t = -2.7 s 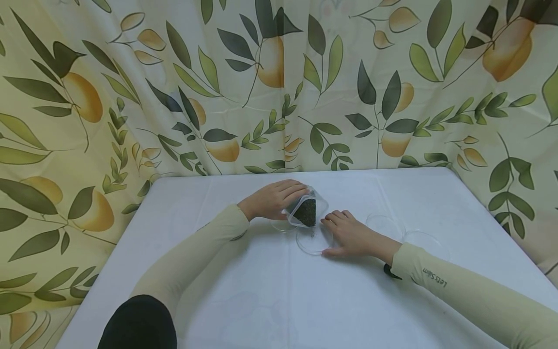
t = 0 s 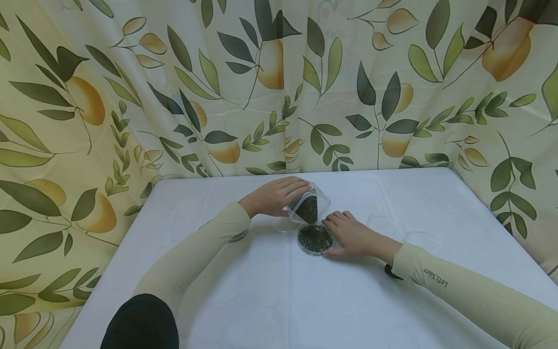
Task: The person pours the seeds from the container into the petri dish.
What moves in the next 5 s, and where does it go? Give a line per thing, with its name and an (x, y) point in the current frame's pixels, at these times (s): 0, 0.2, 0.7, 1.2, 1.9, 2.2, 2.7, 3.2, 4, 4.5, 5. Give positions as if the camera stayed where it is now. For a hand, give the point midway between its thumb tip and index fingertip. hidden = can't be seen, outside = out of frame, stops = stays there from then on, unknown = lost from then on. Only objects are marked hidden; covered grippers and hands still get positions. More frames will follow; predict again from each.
clear square plastic seed container: (308, 205) (309, 203) (311, 204) (309, 203) (305, 206) (306, 205) (307, 202) (306, 198) (304, 207) (302, 204) (300, 196)
left hand: (313, 202) (313, 201) (315, 202) (312, 202) (309, 203) (310, 205) (310, 201) (309, 196) (309, 203) (306, 201) (303, 193)

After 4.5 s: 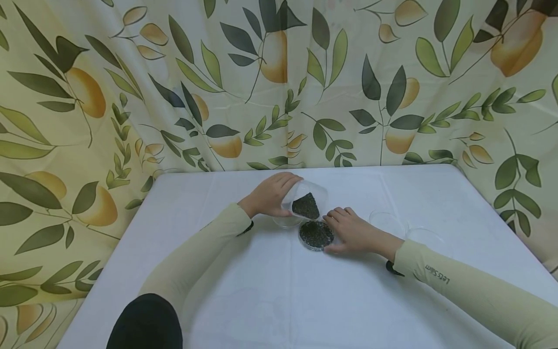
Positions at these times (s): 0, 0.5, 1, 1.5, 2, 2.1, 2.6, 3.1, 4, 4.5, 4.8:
clear square plastic seed container: (304, 200) (302, 192) (300, 182) (298, 180) (296, 180) (296, 180) (294, 178) (289, 177) (282, 178) stops
left hand: (308, 197) (306, 189) (305, 181) (303, 177) (301, 177) (301, 177) (299, 176) (291, 176) (285, 176) stops

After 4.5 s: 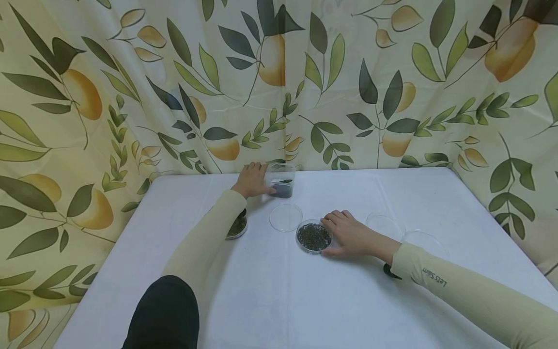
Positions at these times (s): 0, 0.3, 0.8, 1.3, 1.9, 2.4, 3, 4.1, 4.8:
left hand: (281, 178) (281, 177) (283, 177) (292, 187) (296, 209) (298, 214) (299, 214) (295, 215) (299, 210)

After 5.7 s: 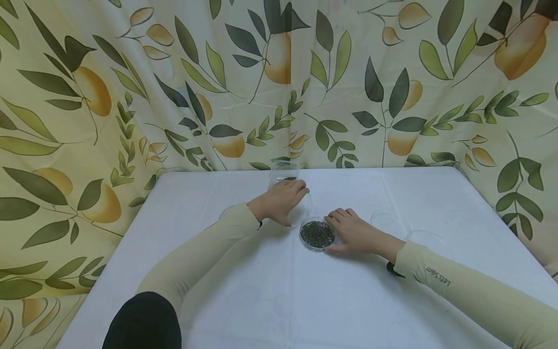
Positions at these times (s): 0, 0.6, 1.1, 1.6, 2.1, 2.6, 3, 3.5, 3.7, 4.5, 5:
clear round petri dish lid: (296, 209) (301, 211) (309, 217) (315, 224) (316, 227) (318, 229) (319, 231) stops
left hand: (310, 209) (316, 210) (322, 219) (328, 226) (331, 228) (334, 229) (335, 230) (337, 232) (338, 233) stops
right hand: (334, 234) (334, 234) (334, 234) (335, 234) (337, 236) (340, 234) (343, 232) (344, 232) (346, 232) (358, 223) (374, 221)

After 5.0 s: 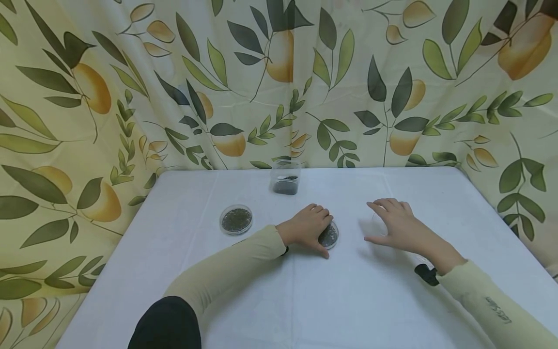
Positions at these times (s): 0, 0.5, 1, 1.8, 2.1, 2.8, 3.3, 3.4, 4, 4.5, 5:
left hand: (340, 237) (339, 234) (333, 221) (304, 176) (301, 174) (297, 172) (294, 171) (292, 169) (289, 169) (289, 173) (289, 178)
right hand: (376, 221) (395, 222) (403, 226) stops

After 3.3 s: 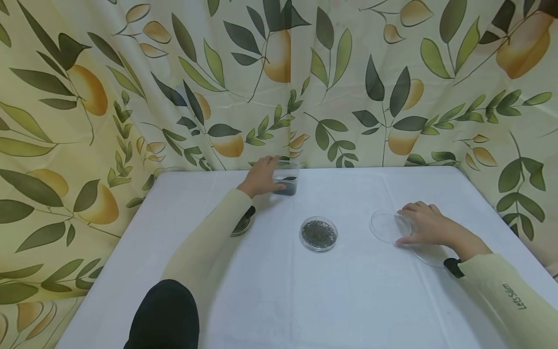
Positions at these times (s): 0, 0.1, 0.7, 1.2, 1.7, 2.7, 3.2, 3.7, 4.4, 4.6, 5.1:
clear square plastic seed container: (285, 178) (285, 178) (284, 178) (284, 178) (285, 179) (291, 180) (294, 179) (297, 180) (302, 182) (304, 183) (309, 185)
left hand: (292, 171) (290, 170) (288, 170) (288, 173) (288, 178) (296, 182) (297, 179) (301, 180) (307, 181) (309, 181) (314, 184)

